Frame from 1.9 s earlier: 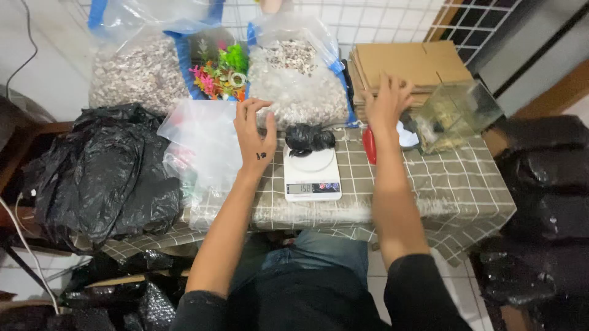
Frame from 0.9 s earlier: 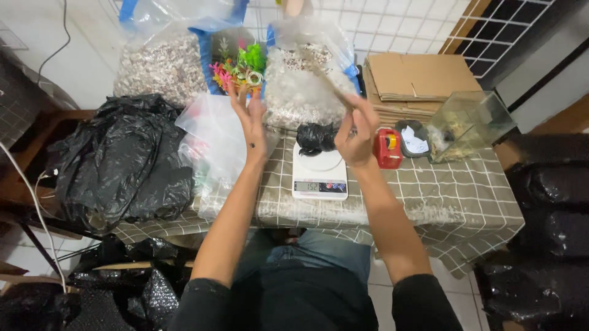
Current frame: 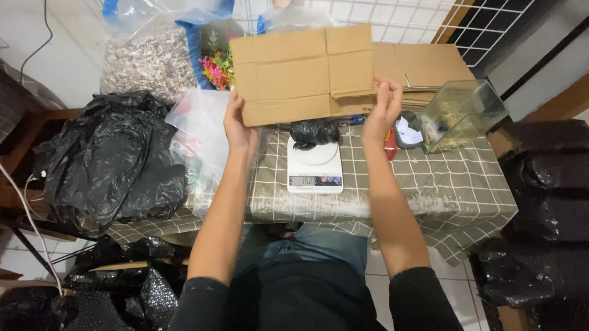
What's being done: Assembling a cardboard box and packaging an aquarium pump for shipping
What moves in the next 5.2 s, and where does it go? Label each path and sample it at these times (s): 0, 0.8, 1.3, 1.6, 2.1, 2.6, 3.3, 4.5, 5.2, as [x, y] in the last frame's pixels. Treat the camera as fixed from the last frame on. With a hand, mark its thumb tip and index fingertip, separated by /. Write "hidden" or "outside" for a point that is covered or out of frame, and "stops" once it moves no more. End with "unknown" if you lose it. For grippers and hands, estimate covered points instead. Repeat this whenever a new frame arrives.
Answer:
brown cardboard box: [304, 74] [316, 89] [289, 80] [308, 84] [297, 86] [313, 86] [331, 86] [315, 84] [295, 79]
left hand: [240, 95]/[240, 81] [247, 98]/[247, 92] [264, 109]/[242, 87] [247, 111]/[248, 76] [241, 110]/[241, 82] [263, 110]/[251, 84] [294, 126]/[294, 108] [283, 110]/[272, 91] [212, 104]/[247, 86]
right hand: [384, 84]/[378, 80] [368, 87]/[387, 68] [359, 100]/[362, 67] [366, 96]/[359, 74] [347, 97]/[355, 72] [348, 93]/[373, 63] [375, 83]/[387, 71] [348, 93]/[366, 73] [314, 115]/[332, 98]

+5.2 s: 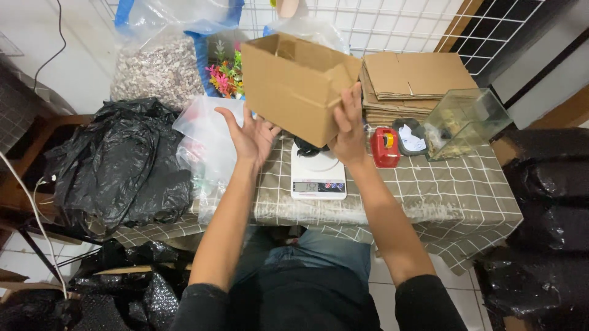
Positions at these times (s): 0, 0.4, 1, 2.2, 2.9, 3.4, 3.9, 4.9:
brown cardboard box: [298, 87] [279, 85] [313, 113] [316, 118] [312, 120] [354, 66] [290, 83] [311, 75]
left hand: [217, 111]/[251, 94] [223, 102]/[242, 91] [263, 120]/[258, 87] [270, 115]/[265, 89] [264, 113]/[263, 95] [280, 121]/[269, 90] [294, 131]/[261, 94] [308, 134]/[304, 108]
right hand: [316, 122]/[334, 106] [340, 110]/[340, 85] [366, 97]/[359, 73] [376, 101]/[361, 75] [357, 107]/[354, 74] [390, 94]/[379, 82] [317, 135]/[332, 93] [305, 134]/[334, 90]

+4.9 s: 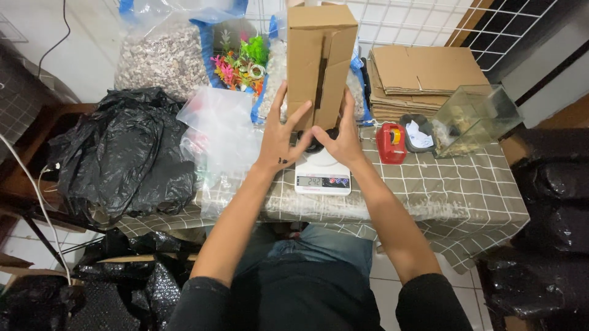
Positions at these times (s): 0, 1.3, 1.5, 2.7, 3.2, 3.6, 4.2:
brown cardboard box: [319, 67] [319, 62] [326, 66] [329, 64] [323, 117] [328, 151] [320, 152]
left hand: [314, 128]/[311, 101] [294, 123]/[307, 117] [297, 128]/[310, 124] [307, 129]/[307, 102] [337, 106]/[300, 40] [335, 135]/[312, 77] [317, 127]/[330, 87]
right hand: [311, 128]/[342, 83] [333, 115]/[347, 79] [334, 119]/[346, 78] [320, 119]/[354, 85] [324, 177]/[353, 122] [333, 122]/[331, 89] [323, 121]/[328, 87]

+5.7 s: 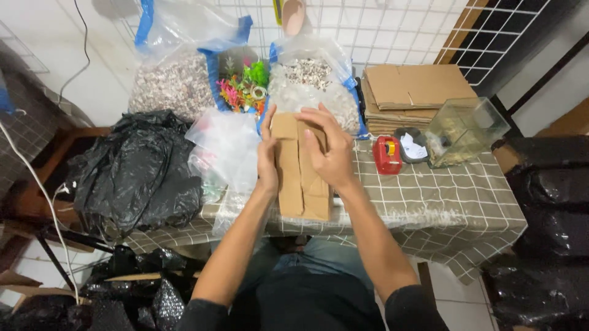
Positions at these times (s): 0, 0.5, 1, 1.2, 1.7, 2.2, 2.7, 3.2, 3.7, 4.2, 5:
brown cardboard box: [302, 165] [280, 91] [318, 102] [304, 98] [302, 108] [305, 117] [317, 115] [309, 122] [301, 118] [303, 125] [319, 124]
left hand: [273, 134]/[269, 107] [235, 109]/[216, 100] [265, 124]/[264, 101] [248, 119]/[254, 103] [251, 125]/[262, 106] [268, 123]/[261, 102] [292, 136]/[262, 98] [273, 123]/[253, 98] [279, 126]/[259, 104] [282, 132]/[258, 102] [293, 136]/[266, 110]
right hand: [306, 128]/[299, 115] [344, 104]/[339, 86] [364, 111]/[367, 93] [345, 115]/[348, 93] [351, 116]/[338, 124] [339, 120]/[355, 107] [356, 110]/[379, 96] [357, 115]/[359, 112] [284, 148]/[273, 97] [279, 151]/[283, 103] [305, 122]/[323, 95]

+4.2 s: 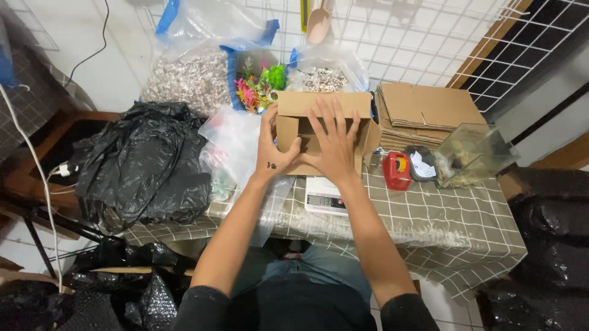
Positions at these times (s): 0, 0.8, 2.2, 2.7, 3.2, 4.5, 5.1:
brown cardboard box: [322, 132] [339, 134] [291, 100] [312, 113] [339, 142] [343, 145] [343, 145]
black plastic-wrapped bundle: hidden hidden [326, 157] [349, 148] [324, 140] [345, 145] [345, 145]
left hand: [301, 137]/[281, 104] [311, 142]/[286, 113] [259, 116]/[241, 111] [271, 120]/[258, 110] [297, 140]/[287, 123] [297, 141]/[293, 128] [298, 143]/[294, 127]
right hand: [293, 155]/[305, 108] [323, 130]/[346, 105] [310, 173]/[320, 149] [331, 161]/[347, 139] [315, 148]/[322, 129] [415, 156]/[415, 168] [422, 163]/[422, 155]

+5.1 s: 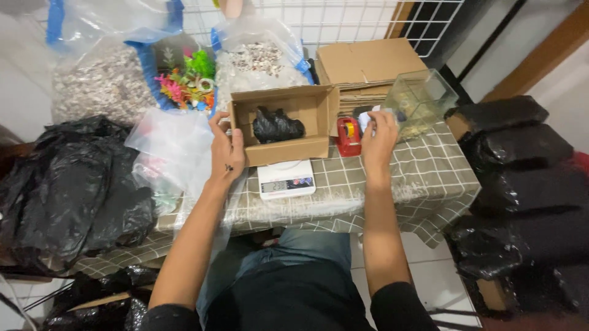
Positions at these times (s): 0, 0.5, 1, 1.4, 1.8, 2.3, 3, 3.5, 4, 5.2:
small white paper label: hidden hidden [364, 119] [373, 108] [278, 113] [272, 125] [257, 129] stops
left hand: [236, 132]/[228, 116] [235, 131]/[228, 117] [235, 131]/[228, 117] [239, 131]/[228, 115] [246, 132]/[232, 114] [240, 128]/[235, 116] [251, 131]/[250, 124] [250, 132]/[246, 124] [257, 135]/[246, 123] [256, 137]/[246, 124]
right hand: [370, 123]/[367, 115] [367, 123]/[366, 122] [361, 126]/[363, 128] [382, 112]/[381, 111] [288, 109]/[284, 112] [282, 122]/[279, 124] [263, 130]/[260, 121] [260, 136]/[260, 131] [263, 130]/[261, 126] [260, 135]/[262, 125]

